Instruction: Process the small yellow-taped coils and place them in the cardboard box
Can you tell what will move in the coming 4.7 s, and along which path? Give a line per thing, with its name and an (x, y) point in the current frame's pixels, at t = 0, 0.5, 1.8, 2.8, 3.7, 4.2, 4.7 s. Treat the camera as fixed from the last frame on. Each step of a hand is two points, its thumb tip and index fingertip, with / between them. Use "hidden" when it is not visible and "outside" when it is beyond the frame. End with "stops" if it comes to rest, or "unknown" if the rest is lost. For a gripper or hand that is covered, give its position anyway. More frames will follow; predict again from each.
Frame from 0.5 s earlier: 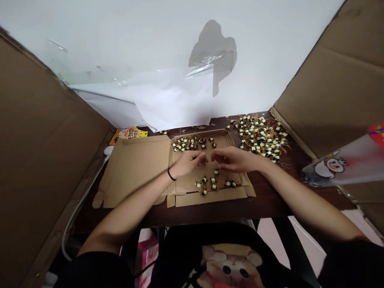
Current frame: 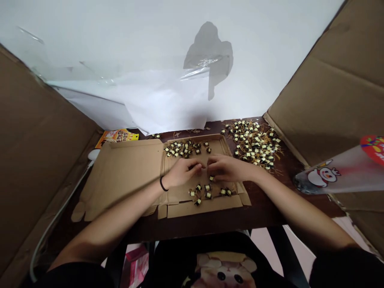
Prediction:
small yellow-taped coil: (211, 178) (210, 168) (209, 154) hidden (210, 162) (204, 160) (203, 161)
small yellow-taped coil: (208, 188) (209, 175) (212, 191) (212, 191) (203, 164) hidden hidden
small yellow-taped coil: (209, 195) (209, 195) (209, 195) (209, 195) (207, 174) stops
left hand: (202, 165)/(204, 169) (206, 174)/(208, 174) (207, 179)/(210, 179) (212, 193)/(215, 191) (204, 161)/(203, 162) (204, 162)/(202, 157) (204, 160)/(200, 158)
right hand: (213, 179)/(210, 178) (209, 169)/(210, 168) (209, 155)/(210, 153) (209, 160)/(213, 163) (204, 167)/(205, 157) (203, 166)/(201, 163) (202, 165)/(200, 166)

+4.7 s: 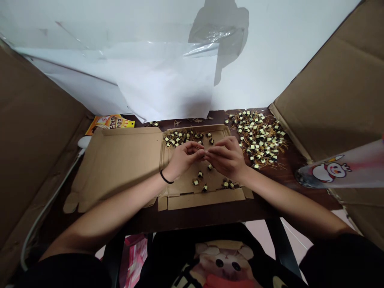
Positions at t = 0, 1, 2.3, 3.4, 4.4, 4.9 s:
small yellow-taped coil: (206, 152) (217, 150) (207, 153) (206, 152) stops
small yellow-taped coil: (210, 166) (212, 188) stops
left hand: (207, 151)/(202, 149) (213, 171)/(213, 176) (208, 155)/(206, 153) (208, 155)/(206, 152) (206, 151)/(205, 149) (206, 150)/(203, 149)
right hand: (205, 157)/(203, 158) (215, 152)/(215, 151) (210, 153)/(206, 145) (214, 148)/(214, 152) (219, 143)/(224, 145) (211, 152)/(209, 153)

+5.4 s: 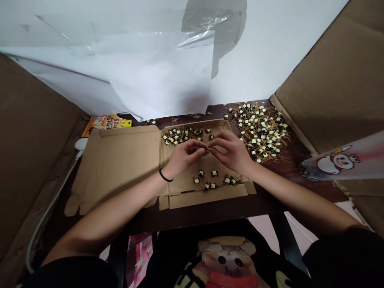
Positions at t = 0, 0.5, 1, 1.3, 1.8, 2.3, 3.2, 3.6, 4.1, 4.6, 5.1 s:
right hand: (209, 147)/(208, 148) (210, 147)/(209, 150) (209, 148)/(208, 154) (208, 145)/(209, 149) (208, 147)/(210, 151) (209, 148)/(211, 151) (208, 147)/(210, 151) (209, 148)/(211, 152) (210, 153)/(213, 156) (208, 150)/(211, 152) (209, 144)/(212, 149)

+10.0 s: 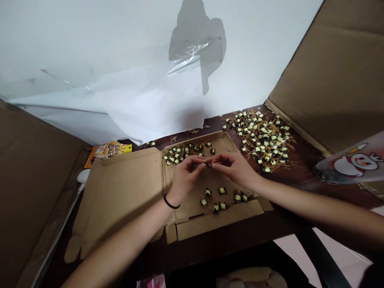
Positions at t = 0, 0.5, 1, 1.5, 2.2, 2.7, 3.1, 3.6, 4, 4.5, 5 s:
small yellow-taped coil: (208, 163) (208, 166) (208, 165) (208, 167) (210, 168) (211, 169) (212, 170) (209, 167) (209, 167) (211, 171) (212, 170)
left hand: (206, 164)/(205, 164) (208, 165)/(205, 165) (208, 165)/(205, 166) (209, 166)/(206, 167) (211, 168)/(208, 167) (212, 170)/(210, 169) (213, 171)/(212, 173) (209, 165)/(206, 167) (210, 166)/(206, 168) (212, 170)/(209, 172) (212, 170)/(208, 173)

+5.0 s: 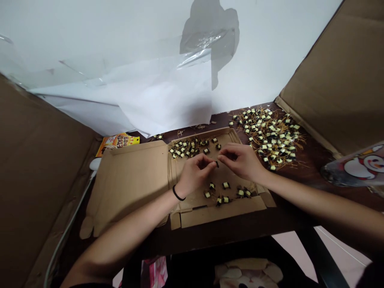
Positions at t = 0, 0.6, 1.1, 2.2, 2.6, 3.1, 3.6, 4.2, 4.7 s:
small yellow-taped coil: (217, 164) (214, 162) (215, 163) (209, 156) (210, 157) stops
left hand: (216, 164)/(213, 167) (215, 162)/(211, 165) (216, 163)/(212, 164) (211, 156)/(208, 151) (213, 160)/(209, 150) (212, 159)/(206, 155) (215, 161)/(207, 157) (210, 160)/(199, 161) (209, 160)/(198, 162)

